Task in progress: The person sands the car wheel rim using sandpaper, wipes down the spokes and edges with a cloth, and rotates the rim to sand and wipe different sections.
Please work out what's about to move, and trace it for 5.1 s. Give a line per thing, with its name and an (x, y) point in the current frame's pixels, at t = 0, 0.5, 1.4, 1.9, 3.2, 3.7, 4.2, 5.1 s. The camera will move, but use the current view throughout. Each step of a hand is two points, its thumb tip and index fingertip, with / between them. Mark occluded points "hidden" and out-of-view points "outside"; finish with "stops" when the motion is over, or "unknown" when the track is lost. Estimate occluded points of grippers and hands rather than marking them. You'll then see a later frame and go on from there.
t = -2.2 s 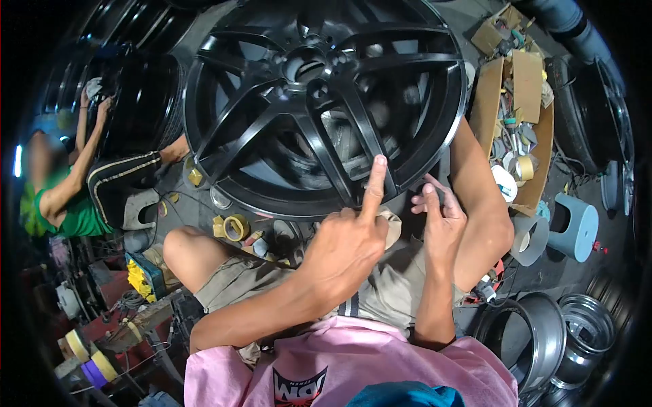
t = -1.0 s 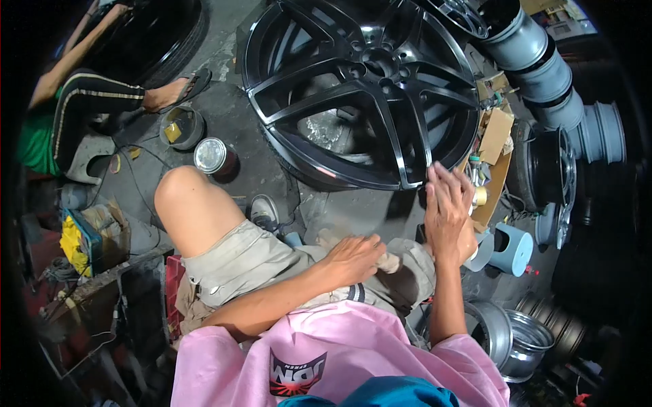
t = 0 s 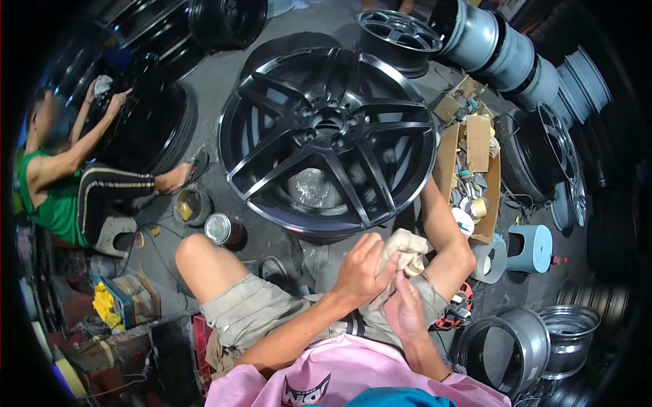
beige cloth: (403, 256) (404, 194) (380, 288) (366, 281) (403, 281) (400, 273) (306, 292) (290, 270)
small dark sandpaper piece: (419, 236) (435, 254) hidden hidden (396, 262) (451, 228) hidden hidden
left hand: (398, 260)/(387, 250) (406, 174)/(399, 159) (471, 278)/(468, 266) unknown
right hand: (398, 275)/(383, 265) (449, 263)/(438, 255) (370, 263)/(366, 256) (360, 252)/(363, 259) (412, 246)/(400, 251) (465, 231)/(449, 233) (314, 289)/(305, 270) (296, 273)/(291, 272)

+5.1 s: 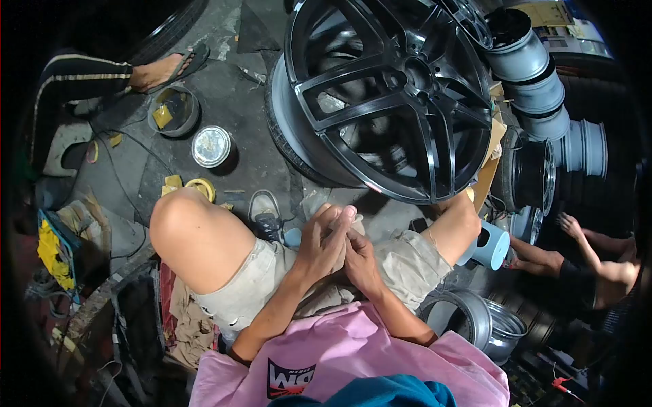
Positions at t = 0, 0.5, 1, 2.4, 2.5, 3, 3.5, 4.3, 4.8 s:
beige cloth: (344, 232) (334, 212) (333, 188) (292, 204) (296, 205) (295, 206) (300, 209) (309, 210) (307, 207)
small dark sandpaper piece: hidden (351, 246) hidden (328, 158) (325, 153) (283, 93) (296, 115) (376, 53) (377, 52)
left hand: (348, 211)/(342, 227) (332, 164)/(333, 174) (320, 129)/(332, 134) (280, 177)/(305, 193) (281, 178)/(306, 196) (283, 180)/(306, 199) (287, 181)/(309, 198) (295, 185)/(314, 204) (292, 184)/(311, 204)
right hand: (339, 233)/(326, 227) (362, 231)/(353, 232) (407, 233)/(408, 215) (347, 187)/(329, 164) (343, 179)/(329, 159) (304, 124)/(288, 100) (313, 149)/(298, 122) (382, 79)/(377, 55) (341, 100)/(332, 74)

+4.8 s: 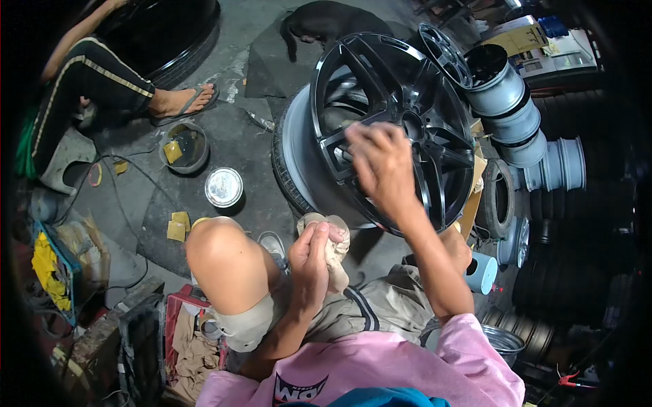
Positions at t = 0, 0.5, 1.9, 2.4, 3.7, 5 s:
beige cloth: (333, 244) (331, 245) (329, 228) (315, 216) (328, 214) (349, 234)
small dark sandpaper piece: (384, 112) (385, 111) (367, 67) (302, 93) (372, 29) (430, 59)
left hand: (321, 225)/(336, 241) (318, 226)/(335, 241) (335, 221)/(349, 236) (341, 213)/(351, 223) (354, 215)/(363, 224) (347, 217)/(357, 228)
right hand: (358, 155)/(352, 132) (390, 130)/(386, 116) (375, 83)/(369, 68) (327, 110)/(309, 94) (378, 36)/(374, 31) (430, 60)/(432, 61)

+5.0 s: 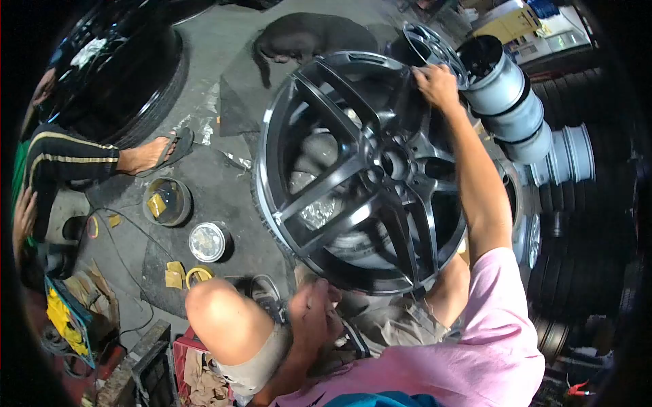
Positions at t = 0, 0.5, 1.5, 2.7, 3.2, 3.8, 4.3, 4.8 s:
beige cloth: (324, 300) (353, 321) (525, 233) (458, 221) (444, 213) (441, 207) stops
small dark sandpaper piece: (414, 69) (475, 201) (420, 294) (396, 286) (394, 283) (388, 283) (444, 281) (439, 278)
left hand: (320, 283)/(333, 292) (341, 299)/(355, 313) (543, 217)/(542, 197) (437, 278)/(451, 232) (436, 245)/(439, 218) (437, 247)/(438, 215) (435, 257)/(433, 227) (440, 223)/(440, 209)
right hand: (413, 71)/(416, 71) (475, 214)/(475, 205) (426, 296)/(422, 291) (407, 283)/(399, 278) (401, 282)/(397, 278) (386, 284)/(387, 287) (442, 291)/(447, 283) (435, 291)/(443, 282)

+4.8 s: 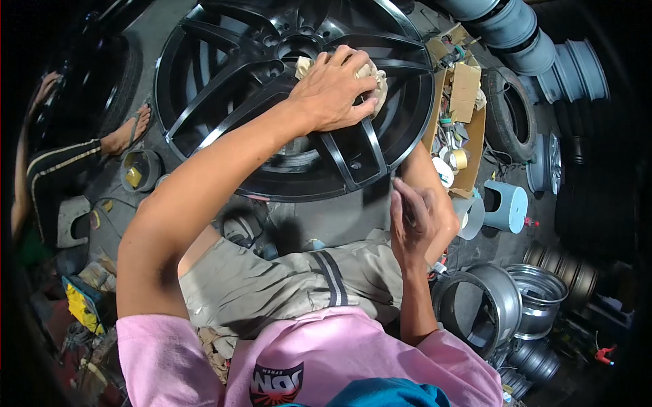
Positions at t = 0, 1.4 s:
small dark sandpaper piece: (393, 178) (388, 192)
right hand: (393, 197)/(399, 182) (380, 193)/(387, 171)

